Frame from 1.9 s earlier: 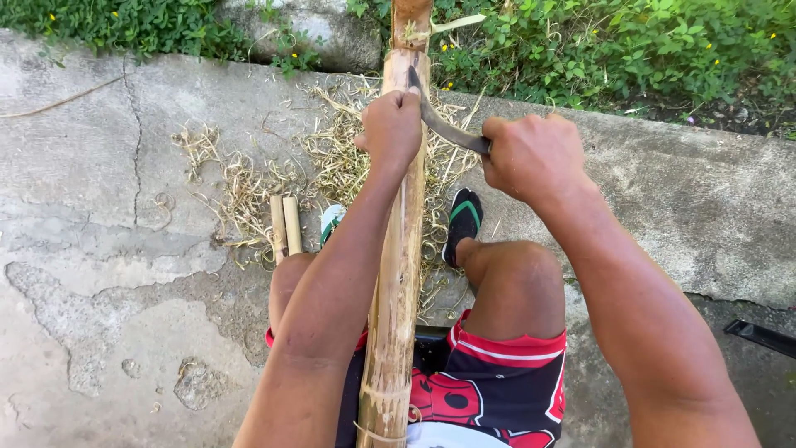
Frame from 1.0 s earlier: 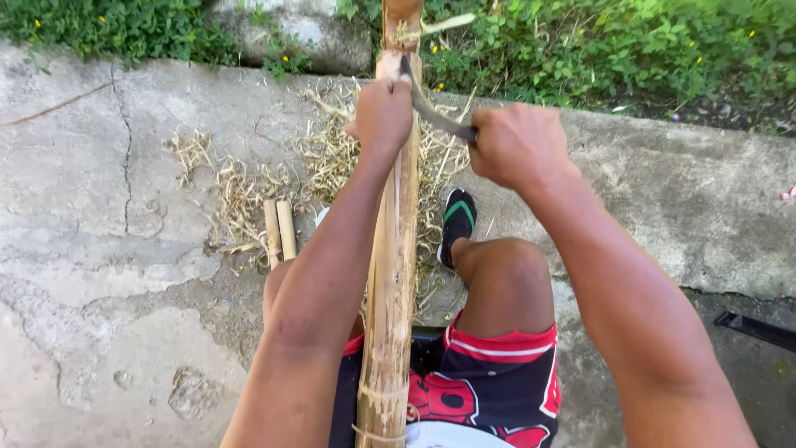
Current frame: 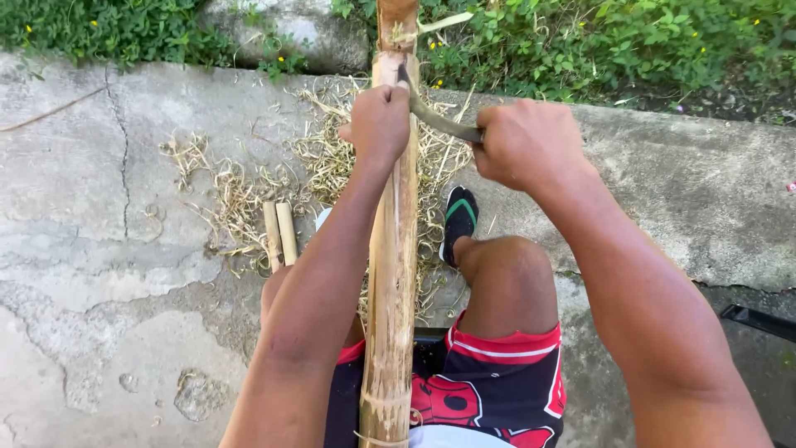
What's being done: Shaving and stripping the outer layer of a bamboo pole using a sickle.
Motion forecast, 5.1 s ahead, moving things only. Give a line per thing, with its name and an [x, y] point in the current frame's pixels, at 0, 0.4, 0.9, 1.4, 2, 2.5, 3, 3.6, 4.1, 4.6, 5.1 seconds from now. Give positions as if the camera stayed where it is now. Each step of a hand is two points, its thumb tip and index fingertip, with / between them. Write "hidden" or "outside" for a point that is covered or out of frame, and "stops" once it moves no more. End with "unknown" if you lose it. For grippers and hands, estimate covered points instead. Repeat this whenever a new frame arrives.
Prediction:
curved metal sickle: [445, 126] [440, 126] [439, 128] [436, 165] [427, 129] [410, 96] [399, 71] [398, 73] [399, 69] [401, 68] [403, 78]
left hand: [403, 87]/[406, 111] [397, 86]/[404, 106] [396, 82]/[401, 104] [400, 117]/[393, 141] [383, 76]/[363, 87] [361, 63]/[359, 65] [349, 45]/[358, 60] [350, 52]/[357, 66] [351, 56]/[361, 65] [354, 53]/[363, 64] [355, 66]/[364, 79]
right hand: [477, 145]/[491, 143] [479, 142]/[487, 144] [464, 146]/[480, 144] [467, 182]/[479, 178] [433, 150]/[459, 142] [441, 101]/[448, 98] [429, 67]/[439, 70] [431, 66]/[441, 63] [437, 75]/[446, 73] [428, 68]/[440, 62] [449, 78]/[456, 81]

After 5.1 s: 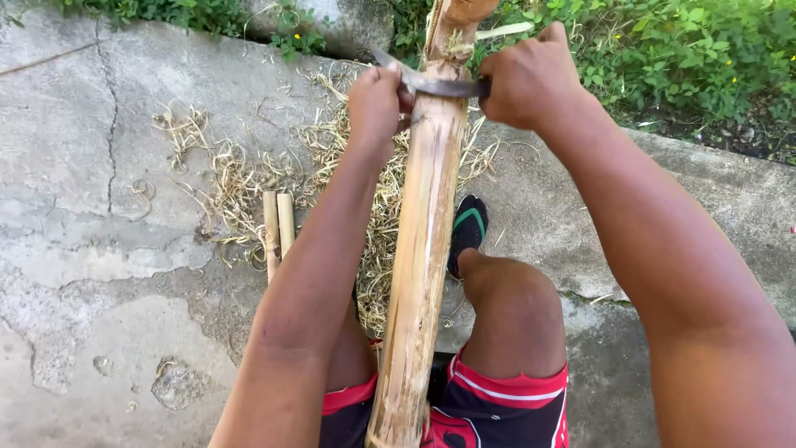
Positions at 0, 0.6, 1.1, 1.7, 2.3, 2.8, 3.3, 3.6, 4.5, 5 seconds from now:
curved metal sickle: [445, 88] [449, 69] [446, 88] [446, 70] [445, 103] [445, 99] [443, 92] [441, 96] [434, 95] [440, 65]
left hand: [394, 68]/[403, 85] [400, 47]/[410, 63] [396, 60]/[403, 75] [394, 32]/[400, 54] [400, 57]/[400, 81] [403, 51]/[409, 79] [398, 41]/[409, 68] [399, 40]/[404, 70] [398, 63]/[405, 86] [398, 26]/[399, 55]
right hand: [495, 94]/[501, 97] [497, 78]/[497, 73] [489, 99]/[499, 107] [472, 93]/[481, 92] [461, 110]/[469, 114] [463, 114]/[471, 111] [457, 108]/[464, 110] [460, 102]/[468, 104] [464, 113]/[467, 114] [461, 80]/[466, 77]

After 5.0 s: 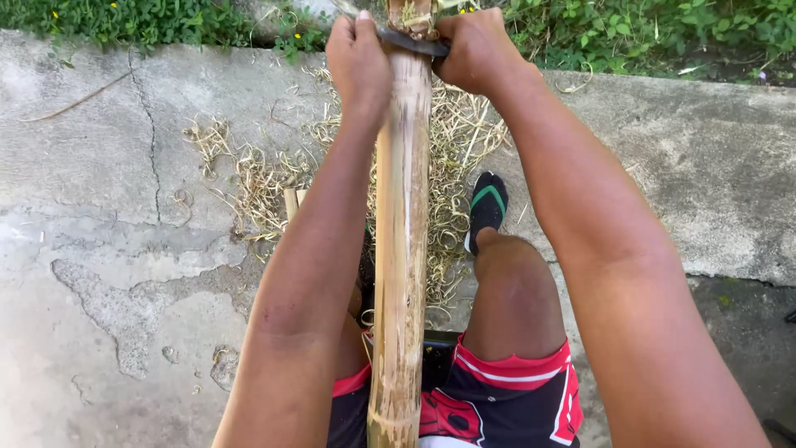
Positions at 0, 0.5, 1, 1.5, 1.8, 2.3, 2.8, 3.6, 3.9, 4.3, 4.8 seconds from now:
curved metal sickle: [414, 45] [415, 42] [427, 63] [444, 38] [444, 29] [441, 66] [442, 185] [429, 121] [425, 96] [426, 177] [421, 311]
left hand: [360, 13]/[367, 43] [364, 7]/[373, 36] [374, 35]/[380, 63] [397, 19]/[384, 27] [391, 3]/[377, 5] [397, 52]/[379, 47] [392, 178]/[377, 183] [361, 114]/[353, 128] [353, 82]/[343, 97] [374, 166]/[351, 185] [371, 319]/[358, 324]
right hand: [442, 56]/[448, 52] [446, 58]/[452, 55] [450, 84]/[462, 65] [464, 55]/[462, 86] [459, 43]/[459, 77] [459, 84]/[459, 113] [457, 196]/[463, 209] [455, 133]/[465, 156] [449, 110]/[470, 131] [451, 191]/[464, 207] [447, 307]/[463, 309]

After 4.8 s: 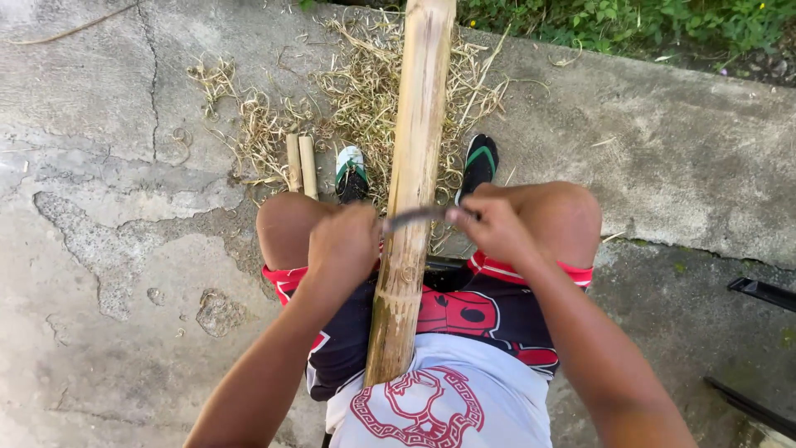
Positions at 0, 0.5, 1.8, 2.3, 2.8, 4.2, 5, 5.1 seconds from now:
curved metal sickle: [425, 214] [441, 11] [441, 23] [434, 116] [428, 263] [512, 156] outside outside
long thick bamboo pole: [414, 156] [414, 156] [414, 156] [414, 156] [414, 156] [437, 171] [419, 140] [419, 140]
left hand: [382, 214]/[368, 222] [395, 14]/[377, 20] [395, 19]/[382, 27] [388, 109]/[370, 120] [385, 269]/[372, 272] [444, 260]/[434, 235] outside outside
right hand: [449, 211]/[462, 220] [460, 26]/[475, 50] [461, 33]/[471, 55] [451, 124]/[469, 139] [452, 260]/[466, 266] [546, 189]/[528, 208] outside/[477, 18] outside

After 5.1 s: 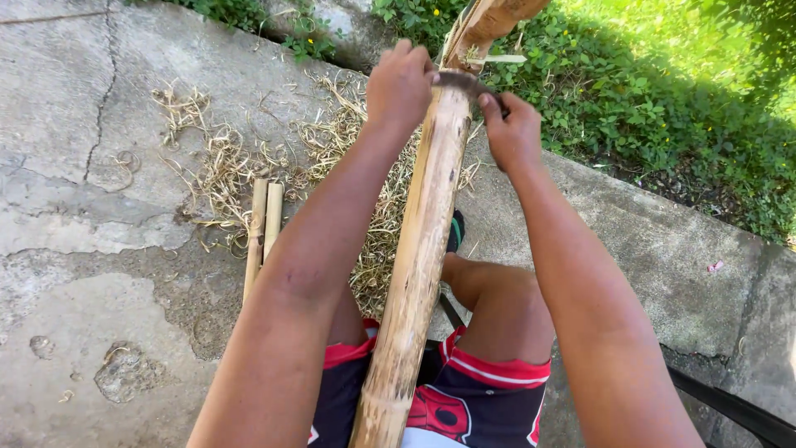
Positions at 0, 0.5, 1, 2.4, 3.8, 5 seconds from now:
curved metal sickle: [468, 83] [464, 77] [453, 168] [432, 246] [442, 257] [453, 188]
left hand: [438, 77]/[426, 74] [435, 67]/[419, 68] [417, 158]/[400, 163] [387, 241]/[378, 249] [407, 258]/[394, 259] [418, 175]/[407, 181]
right hand: [483, 99]/[492, 117] [482, 91]/[489, 108] [466, 179]/[479, 198] [445, 257]/[458, 269] [455, 266]/[464, 277] [466, 200]/[477, 216]

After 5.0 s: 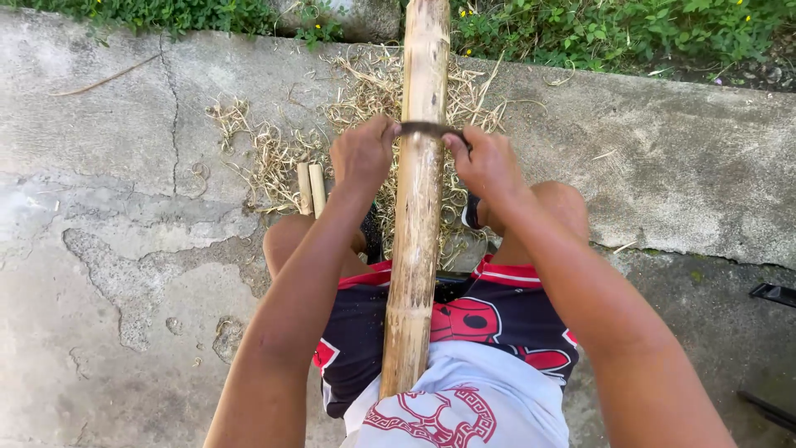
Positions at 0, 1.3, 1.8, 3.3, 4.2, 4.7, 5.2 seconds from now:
curved metal sickle: [434, 129] [443, 56] [450, 132] [436, 55] [444, 127] [443, 207] [440, 177]
left hand: [398, 125]/[391, 133] [405, 45]/[398, 58] [414, 123]/[405, 135] [397, 41]/[391, 54] [412, 115]/[400, 125] [410, 200]/[401, 205] [394, 177]/[392, 182]
right hand: [447, 137]/[464, 151] [454, 62]/[469, 78] [463, 140]/[473, 157] [449, 58]/[459, 77] [457, 135]/[469, 150] [457, 214]/[469, 225] [450, 182]/[460, 194]

